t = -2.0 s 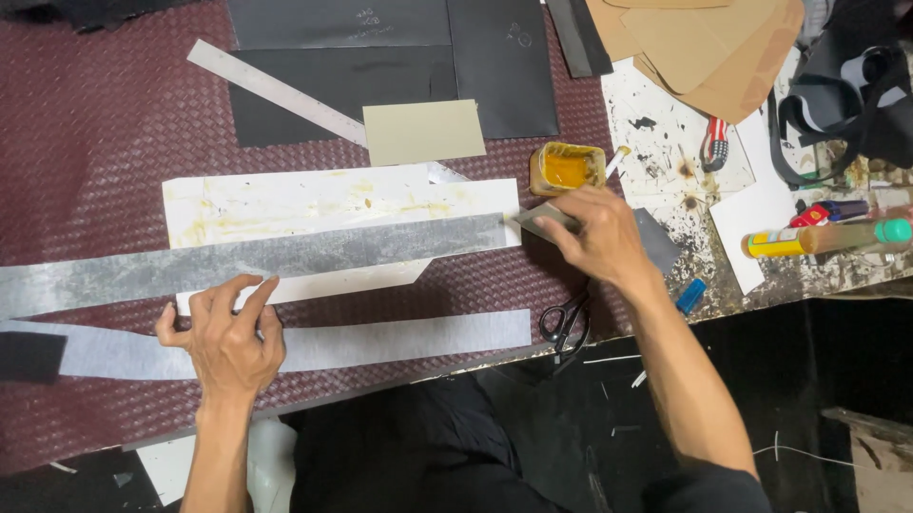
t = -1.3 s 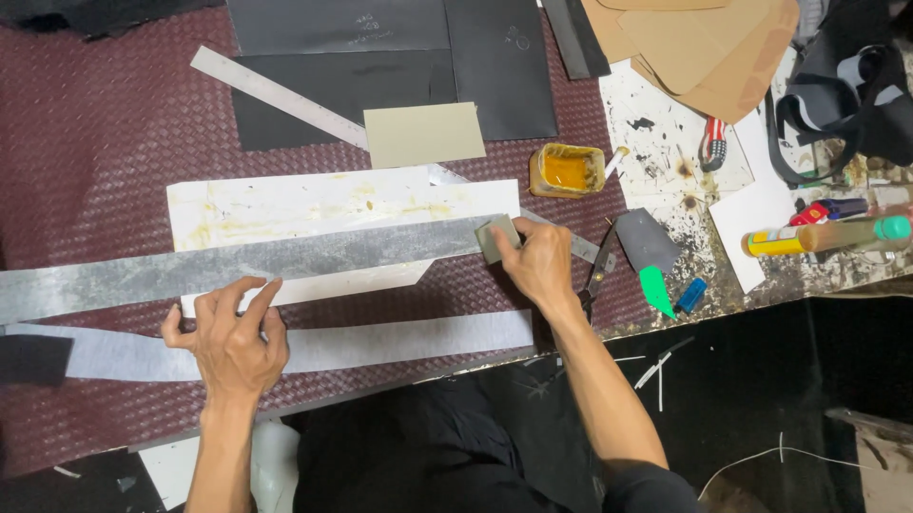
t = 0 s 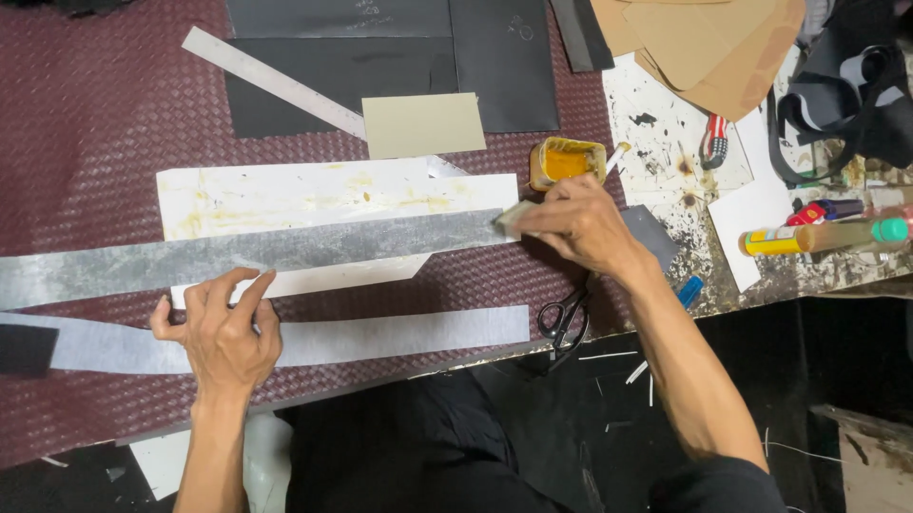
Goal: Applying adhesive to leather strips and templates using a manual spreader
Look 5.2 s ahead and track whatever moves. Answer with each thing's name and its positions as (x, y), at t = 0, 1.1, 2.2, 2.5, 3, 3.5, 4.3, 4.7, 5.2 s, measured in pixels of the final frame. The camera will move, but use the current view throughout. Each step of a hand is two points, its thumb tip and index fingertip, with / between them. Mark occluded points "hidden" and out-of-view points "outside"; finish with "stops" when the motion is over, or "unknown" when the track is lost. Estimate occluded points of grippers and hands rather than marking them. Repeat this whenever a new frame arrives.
small beige glue spreader: (514, 219) (615, 198) (489, 230) (492, 226) (507, 225) (532, 227) (490, 227) (500, 226) (489, 221)
right hand: (531, 233)/(517, 221) (607, 184)/(639, 189) (494, 244)/(499, 243) (501, 238)/(500, 236) (508, 247)/(498, 245) (526, 233)/(519, 224) (491, 233)/(500, 230) (492, 222)/(506, 223) (485, 212)/(488, 213)

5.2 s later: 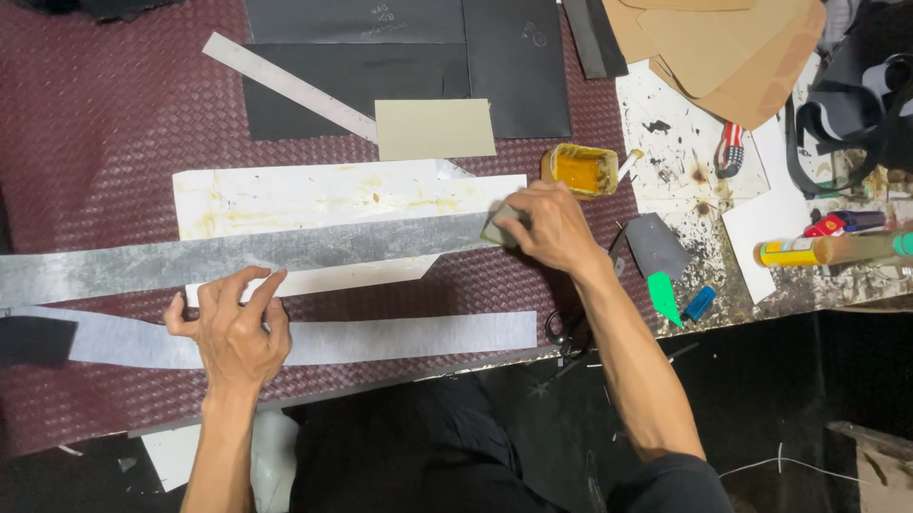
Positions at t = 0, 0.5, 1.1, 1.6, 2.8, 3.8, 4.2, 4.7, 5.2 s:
small beige glue spreader: (501, 225) (461, 229) (535, 217) (522, 232) (603, 240) (591, 215) stops
long mottled grey leather strip: (197, 259) (197, 259) (197, 259) (197, 259) (197, 259) (197, 259) (204, 263) (231, 262) (227, 261)
left hand: (268, 296)/(284, 276) (267, 297)/(284, 277) (266, 298)/(282, 278) (271, 301)/(281, 283) (260, 315)/(272, 277) (262, 312)/(277, 286) (256, 309)/(255, 283) outside outside
right hand: (496, 215)/(500, 217) (461, 215)/(461, 217) (538, 199)/(543, 216) (526, 224)/(532, 223) (612, 254)/(624, 251) (570, 247)/(582, 234) (508, 245)/(530, 230) stops

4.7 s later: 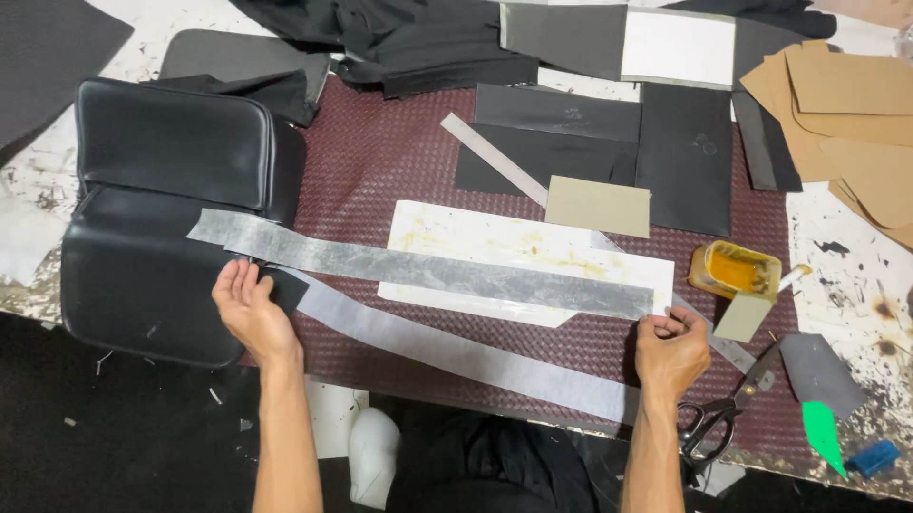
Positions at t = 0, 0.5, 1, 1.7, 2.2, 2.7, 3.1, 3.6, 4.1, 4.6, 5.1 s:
long mottled grey leather strip: (414, 271) (410, 270) (412, 268) (393, 268) (423, 296) (624, 187) (739, 77) (723, 150) (737, 154) (724, 150) (768, 161)
left hand: (271, 281)/(237, 264) (241, 255)/(206, 248) (220, 235)/(179, 237) (188, 244)/(95, 223) (198, 214)/(155, 196) (437, 79)/(377, 16) outside (613, 90)/(613, 84) (640, 93)/(641, 88) (604, 93)/(610, 103) (414, 323)/(420, 317)
right hand: (649, 321)/(675, 313) (647, 319)/(673, 311) (650, 319)/(678, 310) (653, 324)/(680, 309) (758, 333)/(800, 316) outside outside outside outside outside (720, 398)/(716, 384)

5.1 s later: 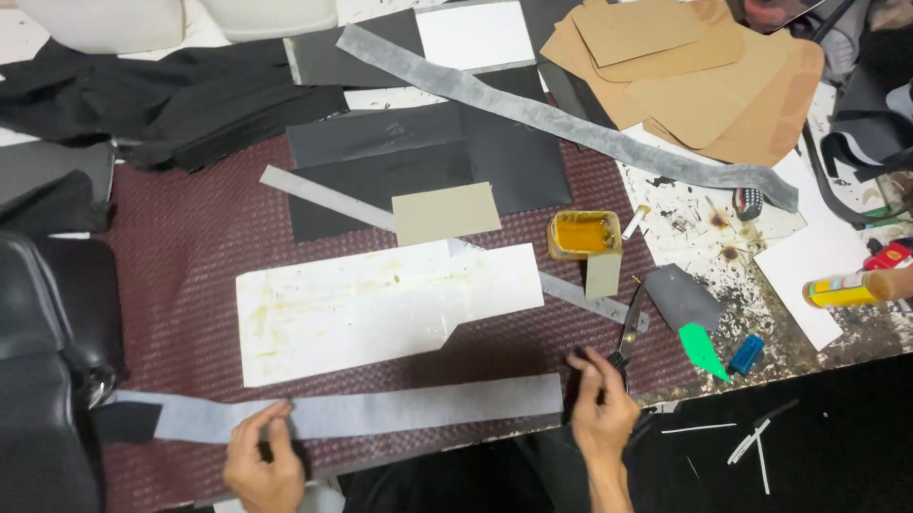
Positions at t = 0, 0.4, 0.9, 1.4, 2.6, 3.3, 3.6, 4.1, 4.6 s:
pale blue-grey strip with black end: (340, 415) (315, 418) (328, 414) (331, 419) (332, 440) (332, 440) (332, 440) (306, 433) (301, 428)
white glue-stained template: (382, 309) (382, 309) (382, 309) (382, 309) (382, 309) (382, 309) (382, 309) (399, 361) (400, 366)
grey leather scrap: (682, 298) (682, 298) (682, 298) (733, 298) (510, 421) (374, 308) (271, 332) (313, 303) (296, 294)
left hand: (274, 414)/(281, 402) (322, 408)/(325, 401) (323, 404)/(325, 391) (328, 406)/(334, 395) (466, 440)/(506, 431) (245, 385)/(233, 364) (248, 382)/(229, 353) (272, 357)/(271, 339) (276, 353)/(274, 325)
right hand: (592, 366)/(587, 353) (515, 377)/(505, 372) (690, 348)/(697, 335) (761, 310)/(778, 310) (511, 431)/(507, 386) (385, 317)/(370, 310) (273, 349)/(260, 350) (326, 309)/(311, 303) (308, 281)/(298, 291)

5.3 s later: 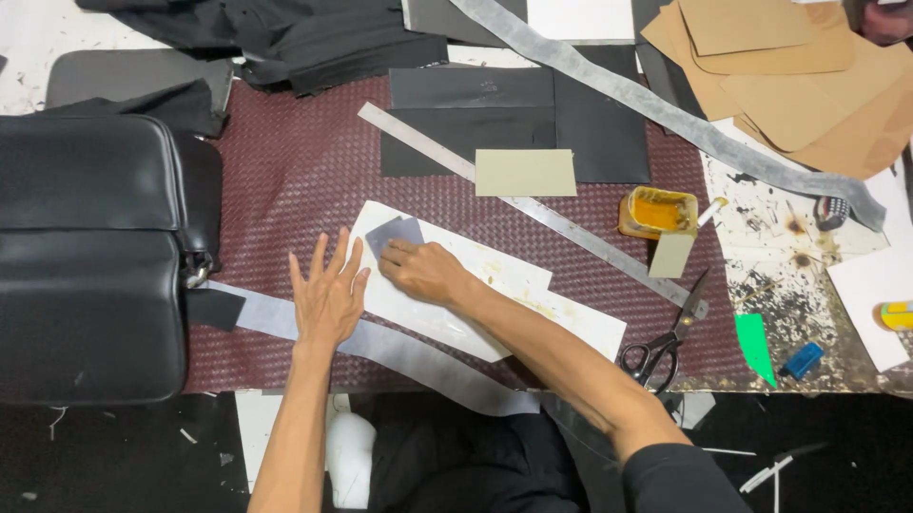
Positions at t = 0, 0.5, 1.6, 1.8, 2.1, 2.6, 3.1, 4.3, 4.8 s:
white glue-stained template: (478, 289) (477, 288) (481, 290) (481, 291) (466, 275) (450, 251) (442, 249) (449, 231) (453, 254)
grey leather scrap: (395, 238) (564, 307) (645, 343) (596, 324) (645, 330) (406, 270) (497, 263) (365, 269) (398, 249)
black-handled scissors: (672, 336) (672, 336) (672, 336) (672, 336) (698, 336) stops
left hand: (365, 270)/(360, 242) (380, 270)/(363, 242) (386, 267)/(344, 231) (368, 250)/(349, 235) (353, 245)/(333, 228) (335, 239)/(309, 218) (336, 238)/(316, 225) (310, 251)/(307, 235) (310, 240)/(313, 234)
right hand: (388, 268)/(384, 265) (563, 335)/(559, 338) (661, 368)/(643, 362) (616, 350)/(597, 344) (643, 354)/(630, 352) (392, 306)/(389, 299) (503, 290)/(487, 285) (369, 293)/(364, 298) (422, 272)/(399, 260)

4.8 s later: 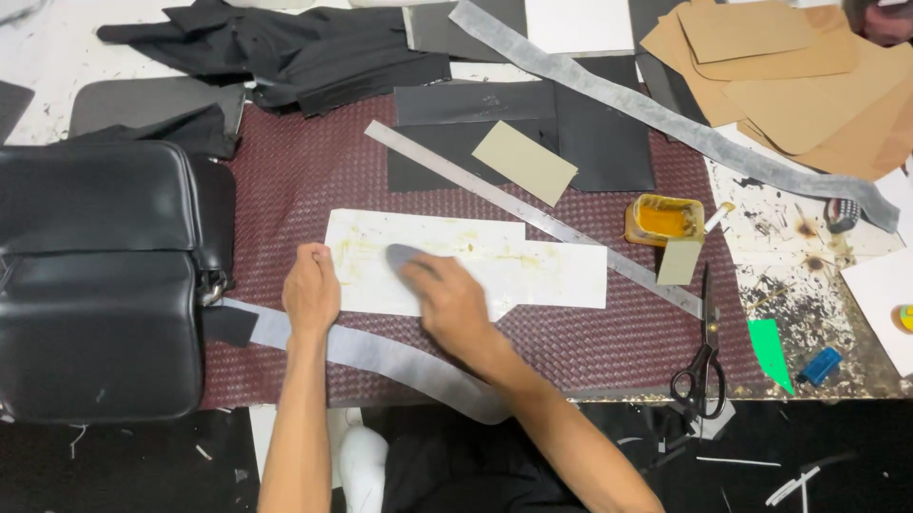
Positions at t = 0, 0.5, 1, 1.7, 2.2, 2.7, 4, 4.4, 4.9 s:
white glue-stained template: (461, 266) (456, 271) (451, 270) (456, 268) (453, 270) (451, 272) (460, 286) stops
grey leather scrap: (407, 262) (483, 248) (572, 259) (427, 302) (605, 301) (787, 321) (762, 308) (769, 313) (776, 318)
left hand: (321, 256)/(324, 250) (343, 253)/(332, 235) (344, 254)/(332, 237) (344, 254)/(332, 237) (343, 254)/(330, 237) (328, 259)/(319, 242) (356, 297)/(342, 282) (354, 297)/(347, 288) (341, 307)/(334, 287)
right hand: (431, 284)/(408, 274) (507, 263)/(493, 253) (597, 282)/(585, 260) (433, 309)/(416, 303) (618, 322)/(605, 304) (790, 346)/(807, 327) (773, 328)/(776, 320) (783, 340)/(783, 326) (797, 351)/(823, 341)

